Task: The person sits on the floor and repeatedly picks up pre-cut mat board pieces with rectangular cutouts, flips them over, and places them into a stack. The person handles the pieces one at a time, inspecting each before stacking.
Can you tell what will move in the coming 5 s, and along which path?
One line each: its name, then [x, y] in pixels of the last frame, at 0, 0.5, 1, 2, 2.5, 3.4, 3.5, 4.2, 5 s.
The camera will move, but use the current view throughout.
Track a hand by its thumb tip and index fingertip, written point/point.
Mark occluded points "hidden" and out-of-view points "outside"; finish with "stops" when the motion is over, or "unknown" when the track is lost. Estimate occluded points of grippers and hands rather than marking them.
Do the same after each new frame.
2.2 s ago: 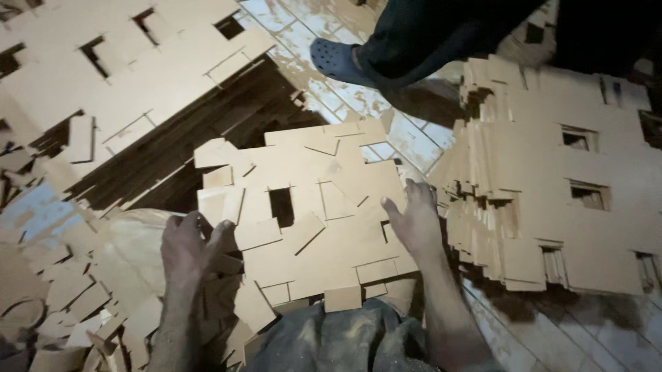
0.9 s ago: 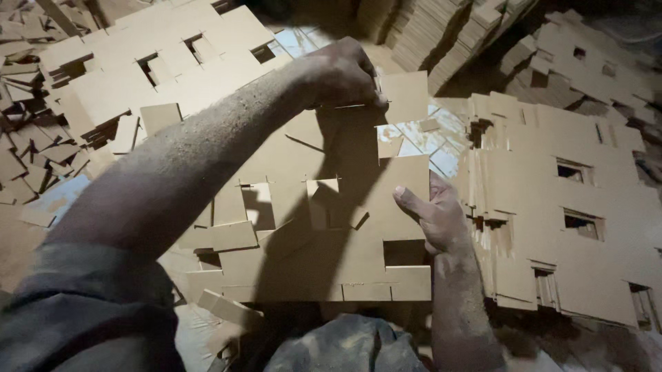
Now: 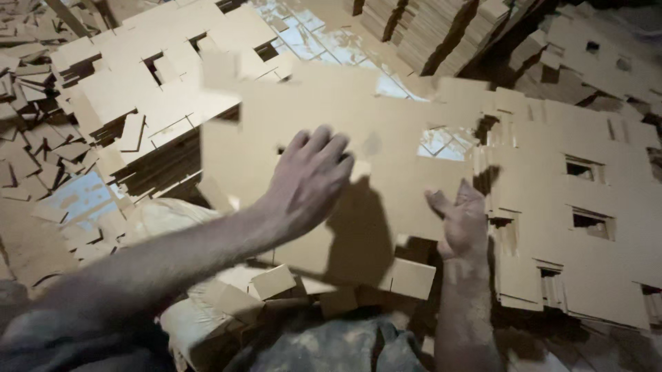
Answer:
tan mat board with rectangular cutouts: [336, 170] [357, 135] [334, 143] [316, 135] [360, 127] [587, 191] stops
tan mat board with rectangular cutouts: hidden [278, 267] [278, 267] [278, 267] [278, 267] [278, 267] [278, 267] [309, 209] [298, 182]
left hand: [340, 183]/[340, 167] [223, 191]/[211, 180] [224, 205]/[230, 196] [313, 254]/[319, 243] [314, 263]/[322, 252] [126, 244]/[116, 242] [126, 245]/[114, 244] [239, 206]/[220, 206] [234, 140]/[195, 110]
right hand: [431, 191]/[438, 170] [450, 181]/[453, 161] [423, 184]/[425, 161] [406, 190]/[399, 179] [455, 205]/[455, 187] [644, 298]/[637, 281] [643, 312]/[632, 305] [388, 205]/[410, 194] [405, 178]/[406, 160]

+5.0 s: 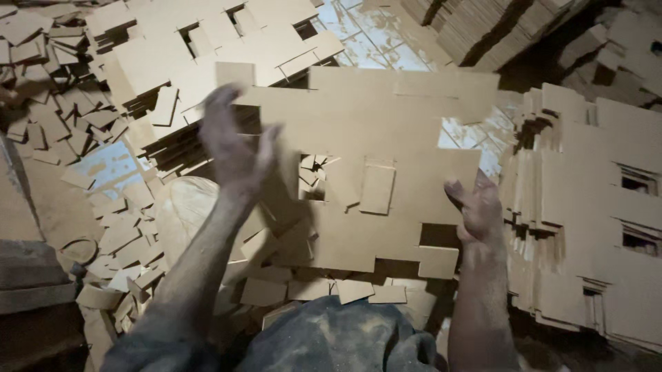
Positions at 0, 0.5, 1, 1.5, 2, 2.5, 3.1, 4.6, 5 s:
tan mat board with rectangular cutouts: [346, 178] [361, 185] [403, 160] [369, 164] [368, 167] [403, 123] [446, 132] [557, 191] hidden
bunch of pre-cut tan mat boards: [215, 39] [215, 39] [215, 39] [215, 39] [215, 39] [215, 39] [215, 39] [215, 39] [187, 21]
left hand: [277, 125]/[241, 92] [468, 93]/[454, 69] [398, 239]/[404, 211] [397, 234]/[375, 181] [391, 227]/[366, 195] [258, 202]/[249, 173] [183, 183]/[165, 165] [158, 146]/[116, 135] [108, 61]/[94, 71]
right hand: [447, 179]/[449, 160] [459, 189]/[465, 167] [497, 192]/[506, 178] [465, 198]/[473, 182] [465, 200]/[472, 183] [502, 191]/[500, 166] [550, 220]/[549, 199] [357, 157]/[366, 125] [264, 22]/[288, 3]

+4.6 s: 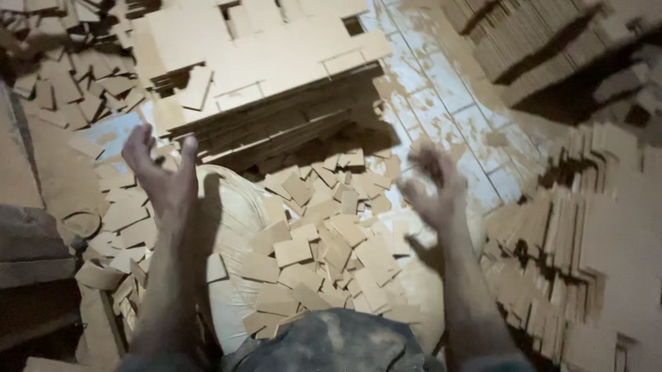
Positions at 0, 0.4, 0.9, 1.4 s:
bunch of pre-cut tan mat boards: [261, 23] [246, 7] [237, 9] [249, 62]
left hand: [193, 139]/[149, 122] [151, 39]/[129, 45] [159, 62]/[122, 64] [159, 129]/[148, 128]
right hand: [402, 179]/[417, 146] [323, 17]/[351, 0] [320, 44]/[342, 34] [345, 111]/[364, 96]

